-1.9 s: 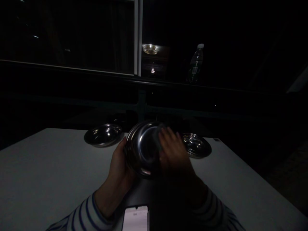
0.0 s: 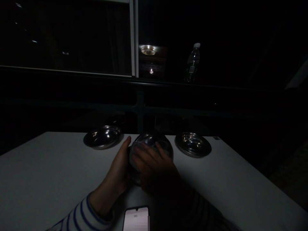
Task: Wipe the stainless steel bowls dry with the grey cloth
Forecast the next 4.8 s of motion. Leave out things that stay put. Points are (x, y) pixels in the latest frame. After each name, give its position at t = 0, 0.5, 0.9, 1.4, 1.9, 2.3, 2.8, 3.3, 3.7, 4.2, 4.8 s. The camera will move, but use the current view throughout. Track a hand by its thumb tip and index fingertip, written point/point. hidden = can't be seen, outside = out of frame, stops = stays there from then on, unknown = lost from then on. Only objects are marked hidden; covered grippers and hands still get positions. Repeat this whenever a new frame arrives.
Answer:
stainless steel bowl: (151, 159) (152, 164) (147, 156) (143, 142) (143, 146) (150, 158) (151, 159) (144, 140) (144, 142) (146, 148) (146, 144)
grey cloth: (144, 153) (155, 140) (142, 158) (162, 147) (148, 150) (149, 142) (156, 136) (143, 154) (168, 141) (137, 160) (185, 141)
left hand: (134, 140)/(141, 146) (136, 142)/(147, 155) (133, 143)/(138, 144) (122, 138)/(127, 131) (125, 141)/(130, 136) (134, 140)/(142, 142) (137, 140)/(142, 141) (122, 137)/(127, 133) (123, 137)/(127, 135) (129, 141)/(135, 140) (124, 137)/(129, 136)
right hand: (139, 173)/(131, 157) (157, 151)/(150, 140) (135, 183)/(125, 169) (161, 159)/(159, 142) (145, 170)/(140, 151) (151, 158)/(145, 141) (155, 154)/(149, 138) (139, 176)/(132, 162) (170, 157)/(164, 141) (136, 178)/(125, 168) (198, 143)/(189, 128)

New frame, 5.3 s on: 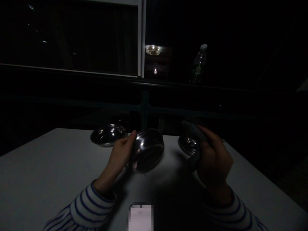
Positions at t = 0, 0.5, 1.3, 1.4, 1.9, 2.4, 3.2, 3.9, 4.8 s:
stainless steel bowl: (147, 151) (160, 164) stops
grey cloth: (194, 139) (192, 139) (189, 162) (188, 167) (167, 186) (175, 188) (168, 192) (191, 174) (188, 169)
left hand: (138, 134)/(141, 145) (160, 155)/(152, 168) (167, 190)/(167, 180) (168, 186)/(165, 178) (164, 186)/(164, 179) (155, 174)/(151, 178) (157, 175)/(155, 179) (193, 192)/(191, 167) (180, 163)/(183, 158)
right hand: (203, 140)/(195, 126) (200, 140)/(194, 125) (195, 157)/(188, 149) (195, 161)/(188, 153) (176, 181)/(166, 176) (188, 178)/(181, 172) (185, 181)/(179, 176) (204, 166)/(192, 162) (200, 164)/(194, 158)

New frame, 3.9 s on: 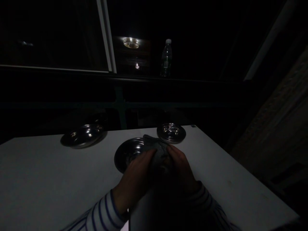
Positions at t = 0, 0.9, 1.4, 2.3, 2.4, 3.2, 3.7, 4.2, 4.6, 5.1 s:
grey cloth: (158, 157) (158, 153) (157, 154) (166, 152) (165, 154) (163, 153) (151, 153) (157, 156) (155, 156) (155, 154)
left hand: (160, 170)/(160, 151) (150, 150)/(154, 145) (159, 152)/(154, 141) (141, 158)/(144, 152) (141, 167)/(151, 149) (163, 162)/(163, 153) (154, 150)/(157, 144) (154, 157)/(163, 144) (151, 149)/(153, 143) (136, 136)/(135, 133)
right hand: (167, 147)/(159, 146) (166, 147)/(163, 143) (165, 150)/(163, 145) (193, 138)/(189, 135) (193, 134)/(189, 131) (171, 130)/(165, 126) (161, 145)/(158, 141) (157, 147)/(154, 144) (160, 145)/(156, 144) (180, 138)/(180, 137)

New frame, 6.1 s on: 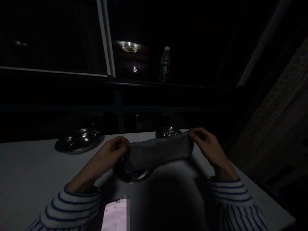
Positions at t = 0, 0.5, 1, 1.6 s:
grey cloth: (160, 151) (156, 154) (144, 158) (142, 164)
left hand: (130, 145)/(132, 146) (151, 157)/(154, 158) (140, 143)/(143, 146) (141, 144)/(148, 143)
right hand: (189, 133)/(187, 133) (176, 127)/(172, 123) (167, 141)/(164, 136) (154, 148)/(149, 139)

